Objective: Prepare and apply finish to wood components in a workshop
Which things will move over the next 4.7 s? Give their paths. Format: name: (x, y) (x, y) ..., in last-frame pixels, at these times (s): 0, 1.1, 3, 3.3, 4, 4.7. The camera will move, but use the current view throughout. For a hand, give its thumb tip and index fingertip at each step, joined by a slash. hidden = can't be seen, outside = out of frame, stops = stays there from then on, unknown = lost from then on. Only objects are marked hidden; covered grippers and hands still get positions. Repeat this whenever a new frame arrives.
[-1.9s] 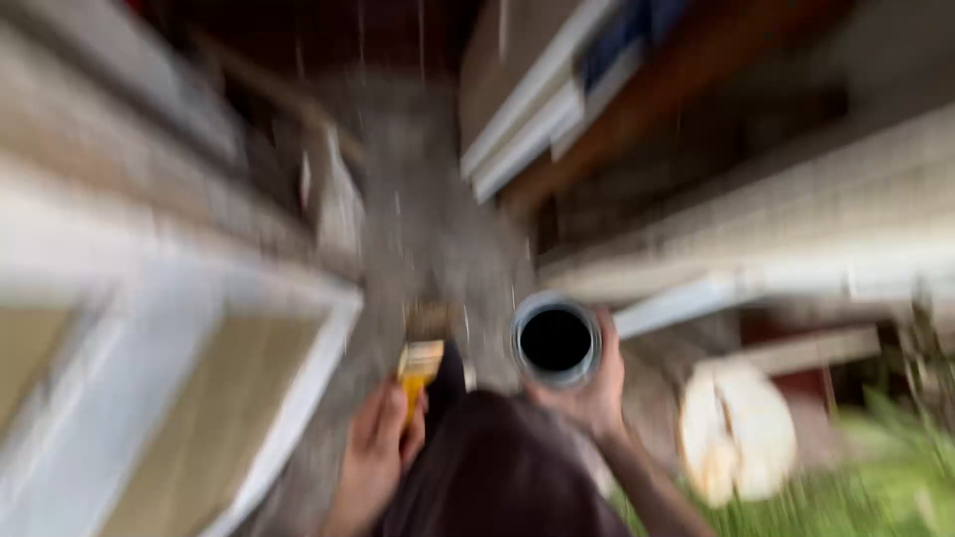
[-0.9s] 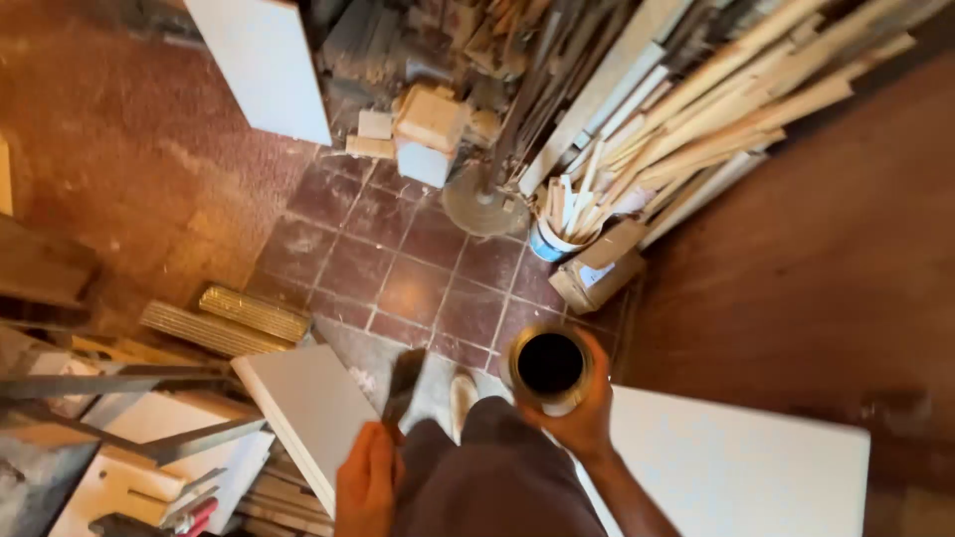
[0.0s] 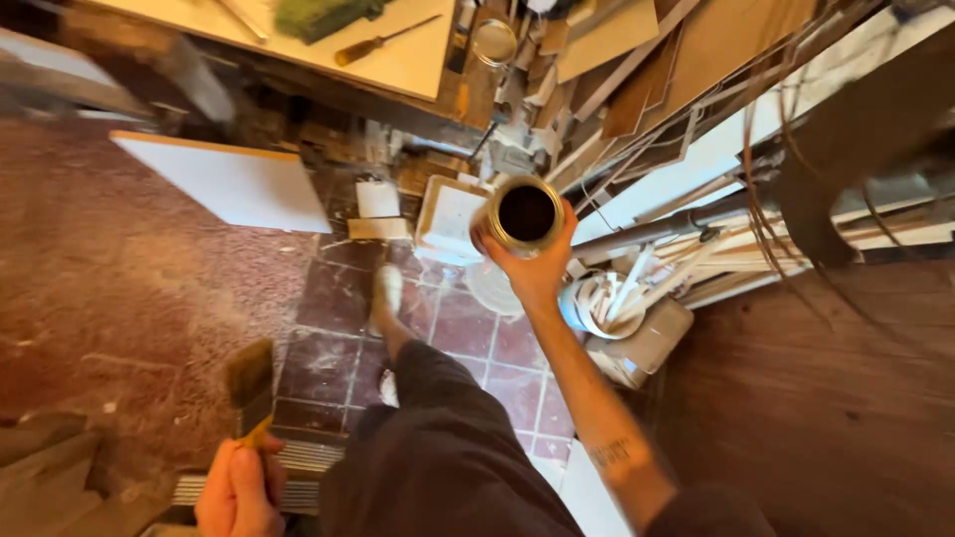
yellow-handled paintbrush: (252, 418) (257, 137) hidden hidden (643, 327) (643, 325)
open can of dark wood finish: (525, 215) (474, 40) hidden hidden hidden hidden
thin wooden stick: hidden hidden (631, 301) (635, 312) (646, 325) (653, 324)
left hand: (241, 449)/(282, 452) (243, 141)/(244, 160) unknown
right hand: (490, 238)/(564, 202) (443, 77)/(515, 67) (629, 298)/(609, 299) (624, 301)/(620, 305) (634, 335)/(631, 336) (642, 333)/(644, 335)

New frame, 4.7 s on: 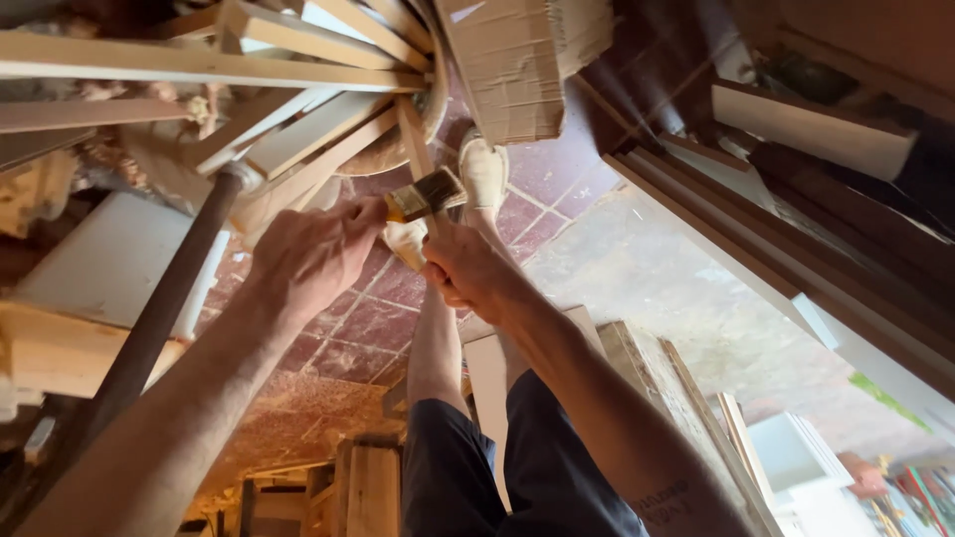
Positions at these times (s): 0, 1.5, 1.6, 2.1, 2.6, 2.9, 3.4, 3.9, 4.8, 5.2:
yellow-handled paintbrush: (409, 203) (378, 218) (363, 230) (380, 166) (381, 176) (335, 211) (376, 176) (347, 240) (318, 193) (349, 193)
thin wooden stick: (422, 163) (411, 149) (417, 157) (395, 140) (399, 143) (405, 145) (388, 138) (374, 148) (387, 133) (364, 148)
left hand: (356, 227)/(367, 223) (332, 228)/(326, 225) (325, 243)/(313, 243) (347, 204)/(350, 189) (340, 221)/(348, 198) (334, 244)/(310, 250) (349, 211)/(353, 197) (328, 265)/(323, 259) (308, 232)/(294, 246) (344, 234)/(349, 215)
right hand: (426, 248)/(432, 253) (415, 247)/(421, 252) (412, 239)/(419, 241) (396, 231)/(407, 241) (402, 239)/(415, 247) (400, 229)/(418, 243) (391, 237)/(412, 243) (378, 227)/(401, 242) (384, 229)/(407, 247) (369, 235)/(407, 238)

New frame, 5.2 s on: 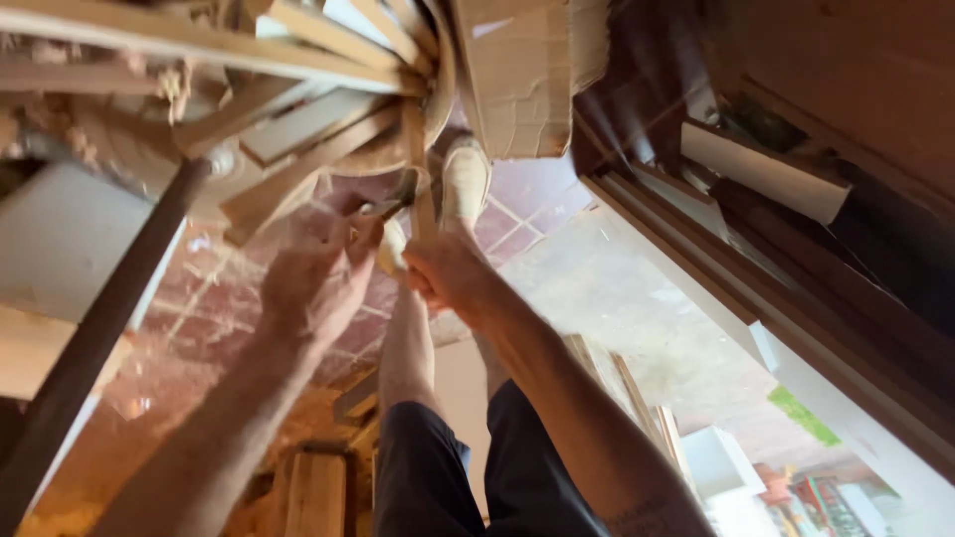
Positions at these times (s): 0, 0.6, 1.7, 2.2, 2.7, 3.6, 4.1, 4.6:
yellow-handled paintbrush: (379, 207) (309, 390) outside outside outside outside outside (278, 419)
thin wooden stick: (418, 172) (425, 207) hidden hidden hidden hidden hidden (432, 236)
left hand: (368, 246)/(376, 228) (303, 428)/(294, 425) outside outside outside outside outside (271, 472)/(287, 445)
right hand: (404, 252)/(443, 261) (398, 264)/(387, 274) outside outside outside outside outside (407, 288)/(367, 302)

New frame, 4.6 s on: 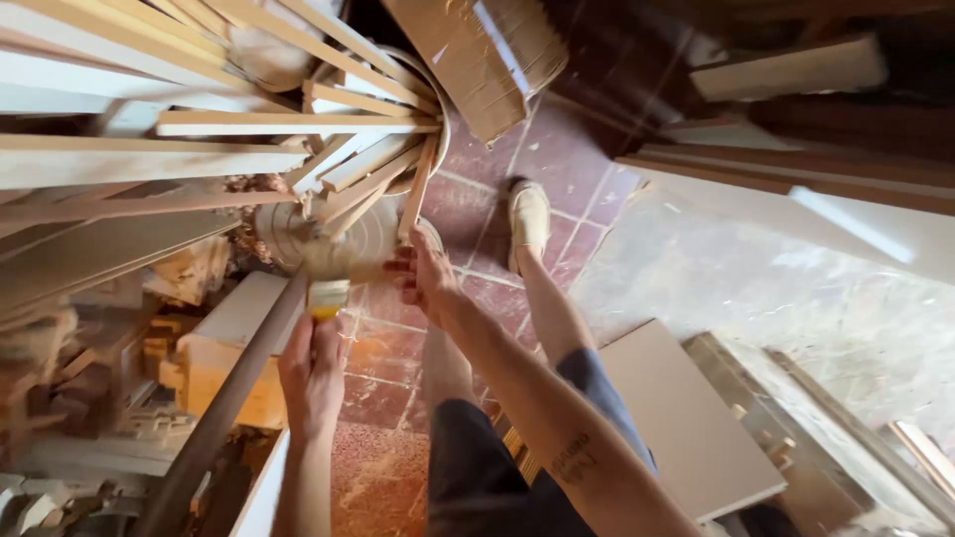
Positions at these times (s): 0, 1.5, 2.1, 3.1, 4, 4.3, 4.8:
yellow-handled paintbrush: (327, 295) (396, 154) (371, 160) (395, 157) (367, 149) (379, 127) (385, 169)
thin wooden stick: (418, 191) (425, 134) (426, 132) (428, 133) (427, 128) stops
left hand: (329, 329)/(339, 317) (371, 171)/(366, 184) (345, 167)/(336, 178) (357, 168)/(374, 156) (341, 149)/(344, 139) (355, 135)/(357, 130) (355, 193)/(368, 179)
right hand: (411, 229)/(394, 254) (419, 167)/(430, 191) (421, 164)/(430, 186) (419, 168)/(433, 188) (424, 163)/(435, 184) (419, 164)/(433, 182) (417, 158)/(428, 176)

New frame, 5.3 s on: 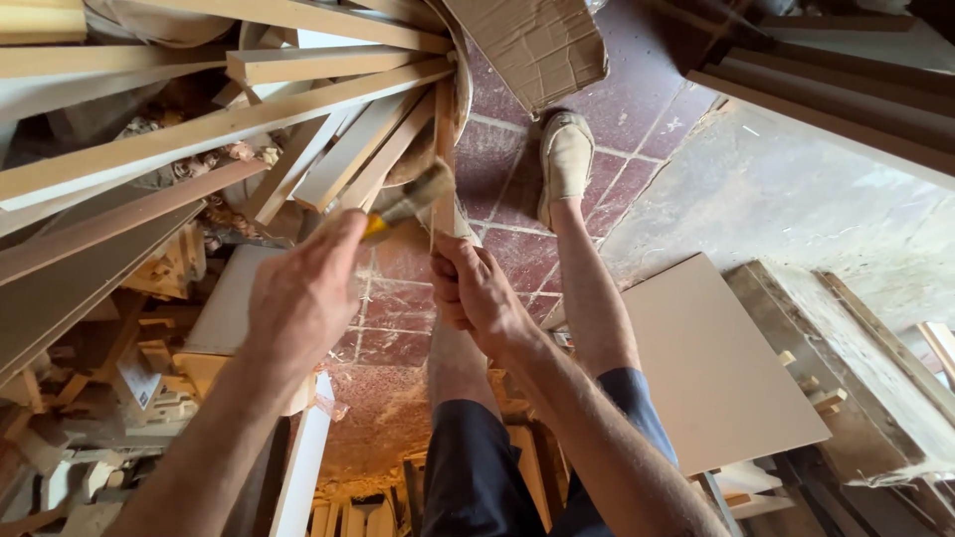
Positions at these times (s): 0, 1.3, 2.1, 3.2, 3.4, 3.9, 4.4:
yellow-handled paintbrush: (392, 213) (396, 249) (407, 273) (381, 254) (385, 226) (407, 251) (378, 267)
thin wooden stick: (445, 167) (451, 174) (462, 184) stops
left hand: (350, 251)/(361, 226) (376, 300)/(365, 266) (384, 308)/(375, 306) (343, 275)/(330, 278) (359, 258)/(349, 246) (359, 275)/(385, 232) (335, 282)/(339, 256)
right hand: (439, 236)/(458, 273) (444, 246)/(462, 279) (456, 252)/(470, 282) (475, 251)/(475, 285) (474, 249)/(476, 289) (476, 247)/(470, 279) (471, 240)/(469, 278)

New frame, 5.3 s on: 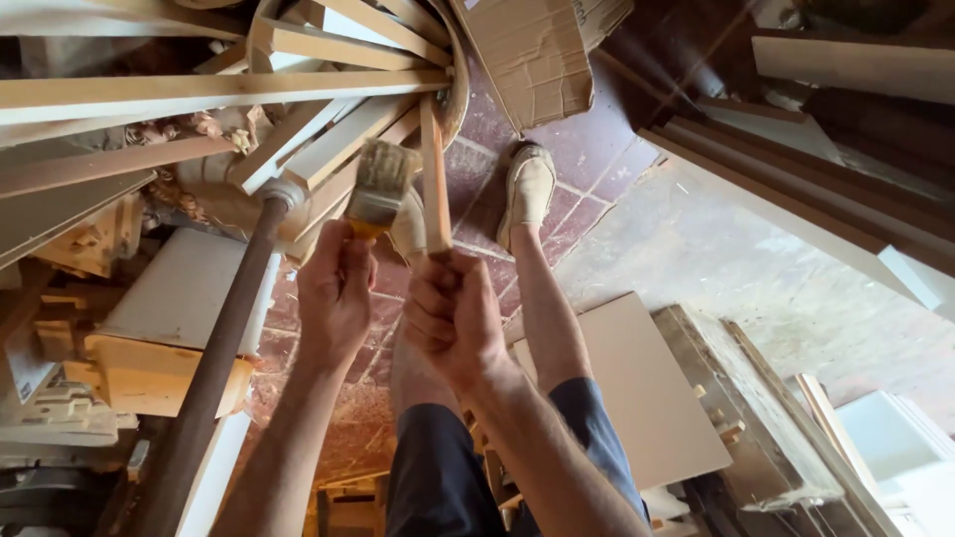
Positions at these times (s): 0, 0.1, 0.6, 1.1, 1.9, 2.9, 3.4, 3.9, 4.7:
yellow-handled paintbrush: (373, 206) (392, 204) (417, 219) (408, 234) (443, 250) (438, 237) (447, 214) (392, 222) (364, 236)
thin wooden stick: (434, 183) (443, 182) (454, 177) (467, 172) (481, 167) (482, 168) (476, 165) (475, 162) (478, 174)
left hand: (360, 240)/(377, 242) (376, 236)/(390, 236) (395, 249)/(388, 252) (380, 256)/(378, 261) (410, 273)/(411, 265) (401, 272)/(405, 268) (423, 254)/(425, 241) (383, 258)/(385, 249) (344, 280)/(342, 266)
right hand: (445, 249)/(450, 280) (456, 249)/(460, 280) (480, 244)/(484, 277) (491, 233)/(496, 267) (502, 224)/(508, 258) (499, 234)/(507, 264) (499, 232)/(505, 264) (498, 229)/(505, 259) (489, 238)/(496, 264)

